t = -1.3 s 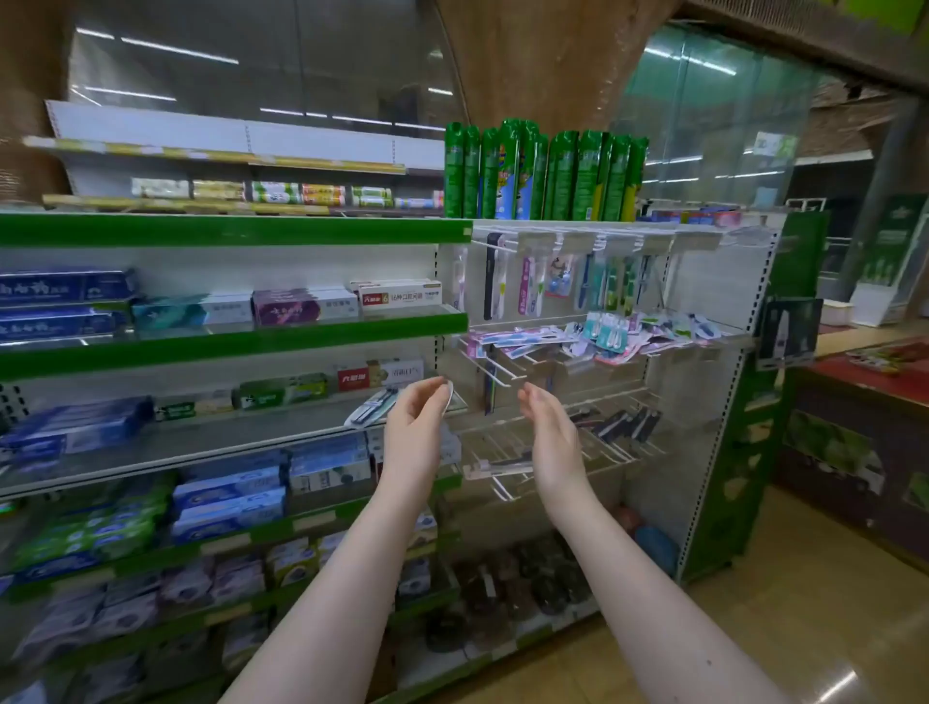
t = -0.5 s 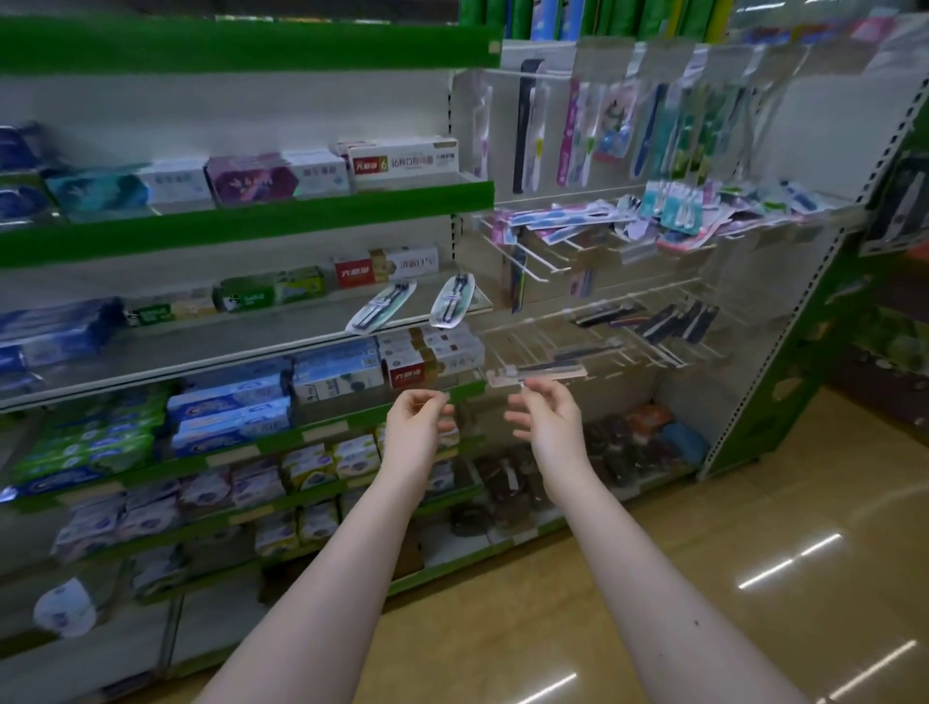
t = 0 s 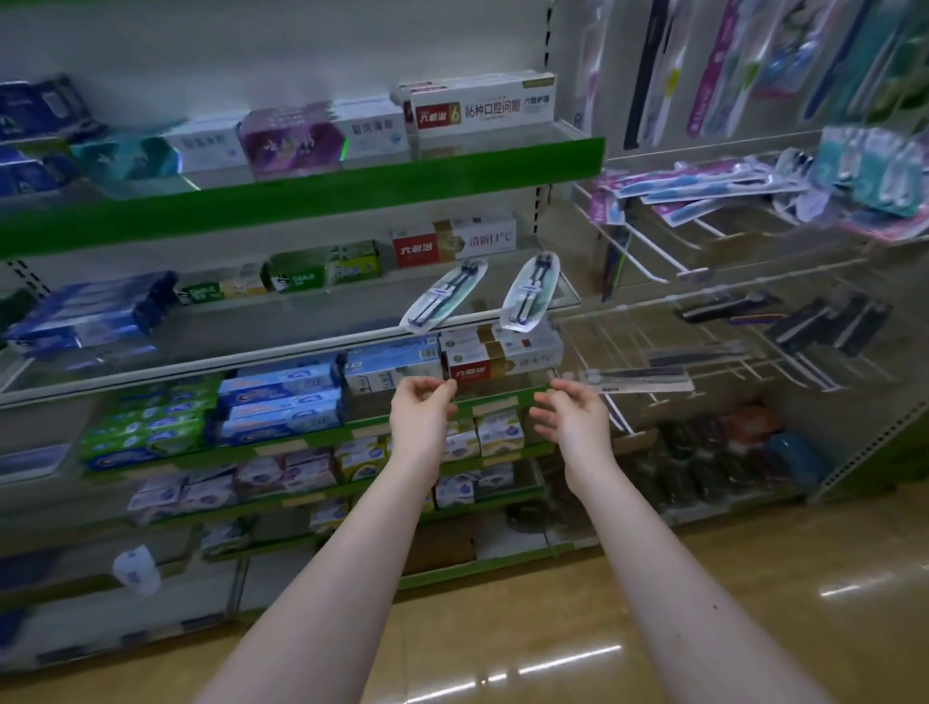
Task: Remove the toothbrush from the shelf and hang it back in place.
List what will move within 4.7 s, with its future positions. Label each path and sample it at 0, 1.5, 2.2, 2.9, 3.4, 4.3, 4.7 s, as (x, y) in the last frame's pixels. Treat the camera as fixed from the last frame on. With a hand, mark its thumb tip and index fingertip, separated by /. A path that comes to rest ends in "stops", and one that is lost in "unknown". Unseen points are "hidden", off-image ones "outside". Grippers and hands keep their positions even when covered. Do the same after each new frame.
white twin toothbrush pack: (530, 290) (518, 301) (698, 429) outside outside outside outside
white twin toothbrush pack: (444, 295) (445, 273) (556, 402) (820, 492) outside outside outside
left hand: (449, 379)/(444, 381) (415, 306)/(416, 293) (537, 423)/(551, 417) (864, 549)/(785, 511) outside/(927, 426) outside outside
right hand: (552, 391)/(549, 380) (506, 341)/(522, 332) (676, 465)/(682, 475) outside outside outside outside

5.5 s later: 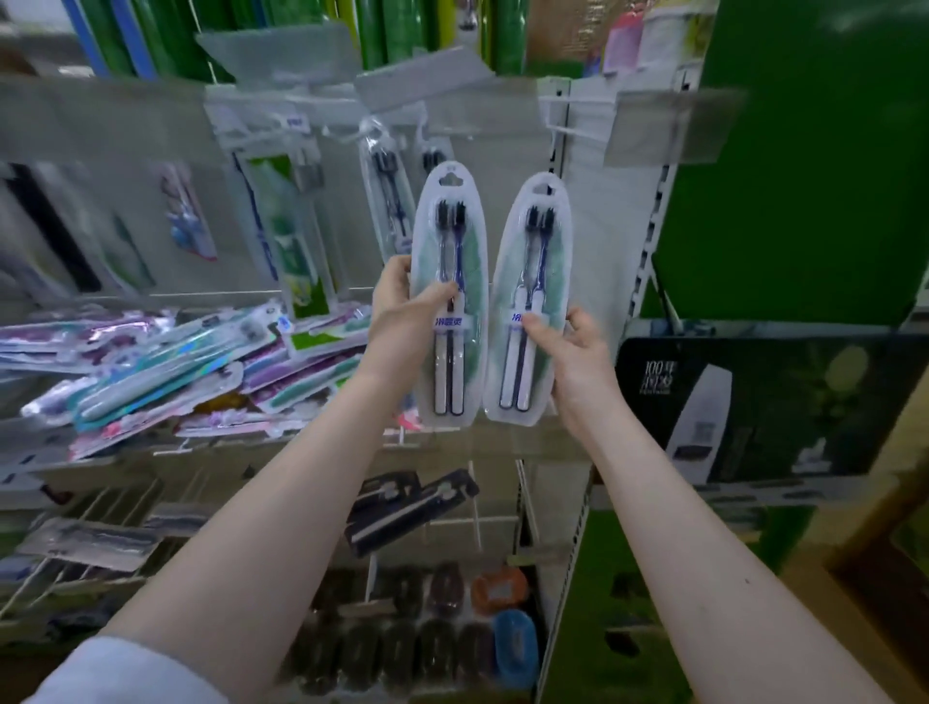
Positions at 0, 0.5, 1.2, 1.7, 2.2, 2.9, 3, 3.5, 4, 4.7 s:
white twin toothbrush pack: (528, 299) (485, 260) (479, 282) (517, 299) (494, 303) (474, 279) stops
white twin toothbrush pack: (449, 296) (411, 269) (413, 296) (399, 337) (397, 346) (411, 316) (413, 317) (399, 318) (386, 282) (406, 274)
left hand: (451, 281)/(440, 267) (412, 246)/(404, 241) (414, 248)/(417, 245) (397, 273)/(388, 273) (397, 291)/(405, 232) (418, 208)/(439, 220) (422, 208)/(440, 216) (387, 243)/(405, 228) (406, 115)/(412, 185) (439, 132)/(437, 160)
right hand: (520, 317)/(528, 303) (474, 282)/(488, 263) (477, 267)/(481, 271) (512, 276)/(511, 289) (498, 283)/(496, 291) (477, 262)/(474, 263) (474, 262)/(471, 265) (477, 282)/(477, 260) (463, 233)/(462, 238) (469, 207)/(474, 227)

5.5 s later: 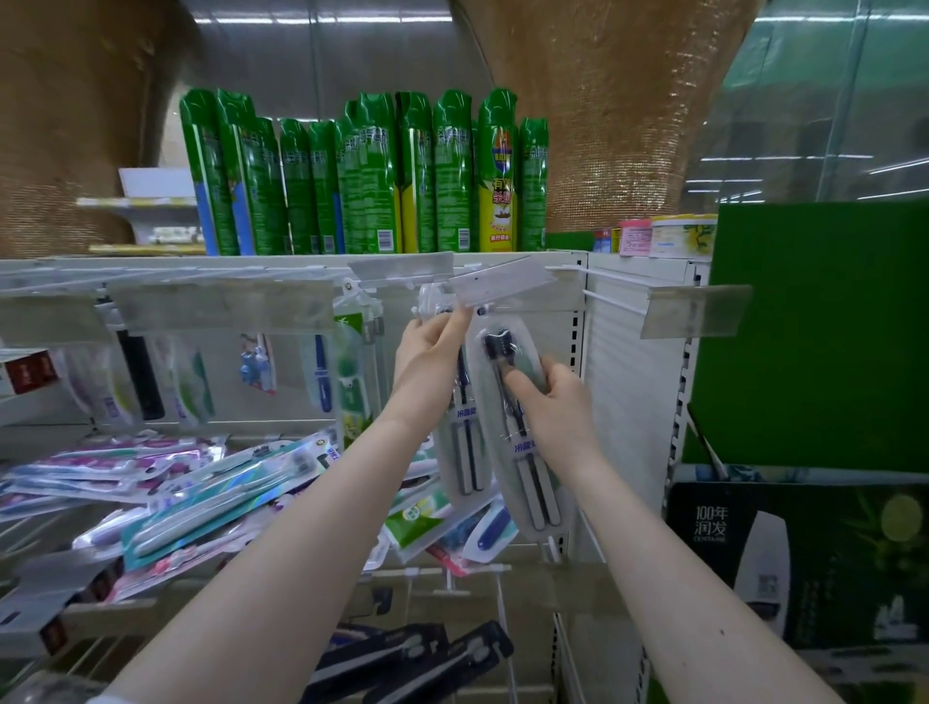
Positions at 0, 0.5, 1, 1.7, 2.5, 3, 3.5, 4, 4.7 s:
white twin toothbrush pack: (515, 425) (510, 413) (487, 391) (489, 369) (481, 354) (460, 325) hidden hidden hidden
white twin toothbrush pack: (462, 406) (444, 427) (430, 424) (435, 402) (450, 410) (491, 422) (505, 429) (510, 423) (507, 420)
left hand: (479, 294)/(483, 341) (441, 370)/(459, 339) (424, 359)/(441, 346) (429, 353)/(439, 330) (437, 367)/(453, 343) (495, 380)/(480, 334) (485, 332)/(479, 319) (490, 332)/(491, 303) (482, 309)/(481, 304)
right hand: (502, 364)/(506, 378) (498, 353)/(499, 362) (487, 363)/(486, 370) (495, 352)/(505, 354) (492, 372)/(502, 379) (503, 376)/(492, 381) (511, 385)/(500, 381) (514, 381)/(505, 370) (508, 360)/(497, 371)

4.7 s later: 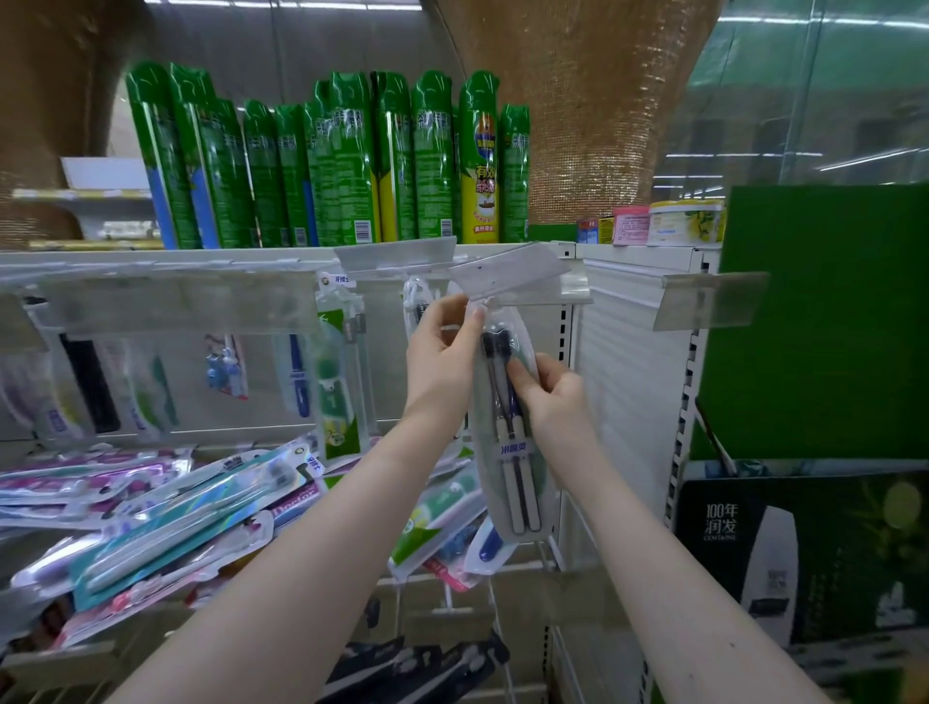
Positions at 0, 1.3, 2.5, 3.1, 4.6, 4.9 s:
white twin toothbrush pack: (509, 421) (470, 366) (455, 338) stops
white twin toothbrush pack: (415, 308) (425, 359) (418, 352) (420, 349) (452, 420) (500, 450)
left hand: (479, 302)/(477, 296) (438, 383)/(402, 364) (391, 389)/(385, 374) (386, 399)/(383, 385) (375, 388)/(410, 398) (424, 371)/(438, 381)
right hand: (508, 357)/(495, 368) (481, 381)/(498, 355) (415, 398)/(466, 371) (421, 404)/(472, 366) (422, 510)/(487, 449) (451, 526)/(521, 463)

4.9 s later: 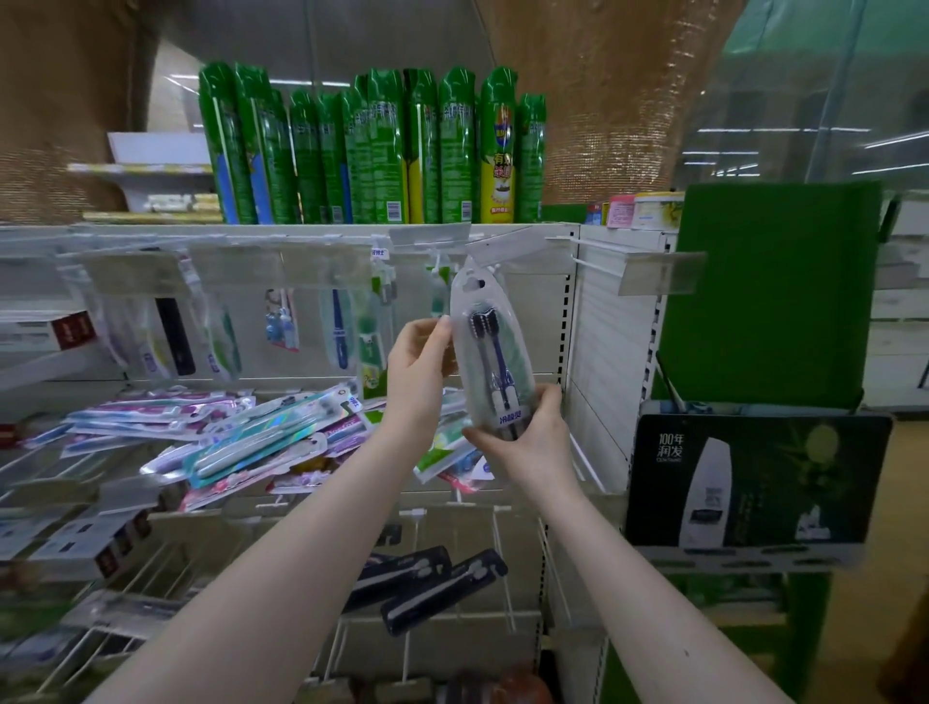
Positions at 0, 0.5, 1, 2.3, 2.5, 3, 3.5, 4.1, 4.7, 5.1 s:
white twin toothbrush pack: (492, 353) (513, 376) (512, 365) (499, 358) (505, 361) (512, 363) (517, 364) (510, 359) (494, 356) (508, 362)
clear plastic price tag holder: (507, 247) (507, 247) (507, 247) (507, 247) (507, 247) (507, 247) (508, 230) stops
left hand: (447, 317)/(456, 326) (487, 307)/(488, 309) (454, 301)/(455, 300) (473, 292)/(480, 295) (484, 285)/(485, 284) (503, 264)/(499, 265) (505, 228)/(497, 248) (509, 203)/(483, 239) (491, 225)/(483, 243) (489, 225)/(489, 242)
right hand: (463, 428)/(515, 389) (492, 379)/(524, 375) (502, 350)/(509, 345) (501, 335)/(499, 338) (505, 339)/(501, 338) (508, 340)/(506, 342) (513, 341)/(518, 356) (507, 338)/(511, 353) (489, 340)/(486, 332) (500, 336)/(499, 331)

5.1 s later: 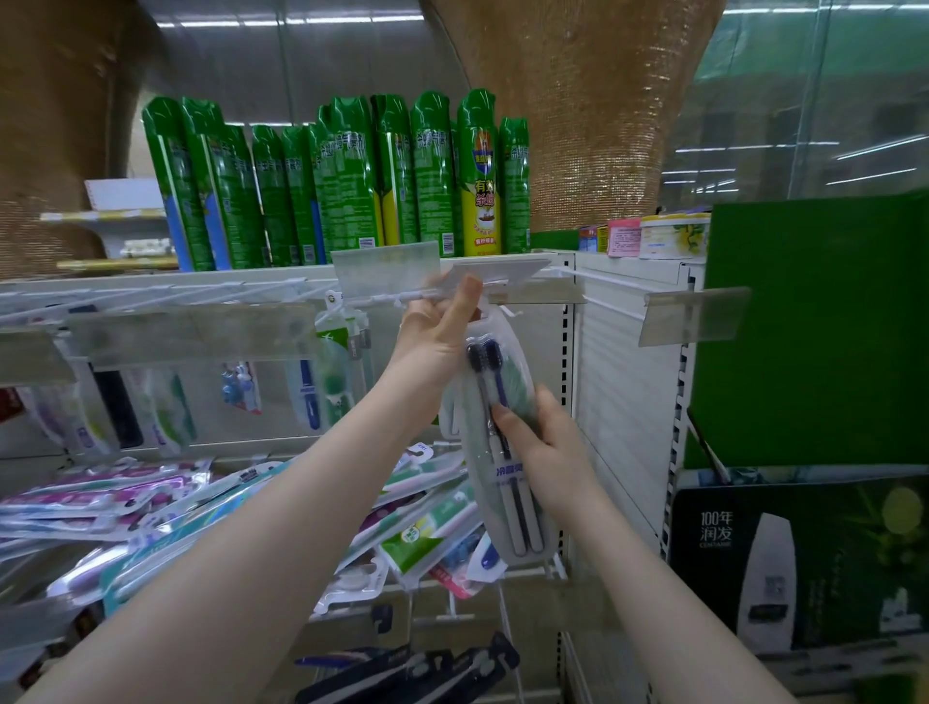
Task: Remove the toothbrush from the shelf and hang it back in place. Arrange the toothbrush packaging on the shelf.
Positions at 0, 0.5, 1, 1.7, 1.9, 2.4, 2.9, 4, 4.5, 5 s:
white twin toothbrush pack: (502, 435) (512, 433) (492, 416) (495, 388) (492, 380) (482, 366) (471, 374) stops
left hand: (468, 267)/(469, 287) (470, 271)/(483, 294) (481, 341)/(464, 307) (470, 372)/(455, 350) (467, 377)/(454, 354) (464, 390)/(455, 365) (454, 403)/(449, 381) (272, 495)/(269, 478) (289, 508)/(285, 490) (397, 481)/(399, 460)
right hand: (491, 402)/(489, 396) (501, 402)/(499, 406) (489, 384)/(491, 392) (489, 364)/(494, 370) (488, 359)/(493, 363) (484, 388)/(494, 379) (491, 400)/(518, 385) (406, 495)/(418, 476) (405, 507)/(417, 492) (474, 487)/(485, 480)

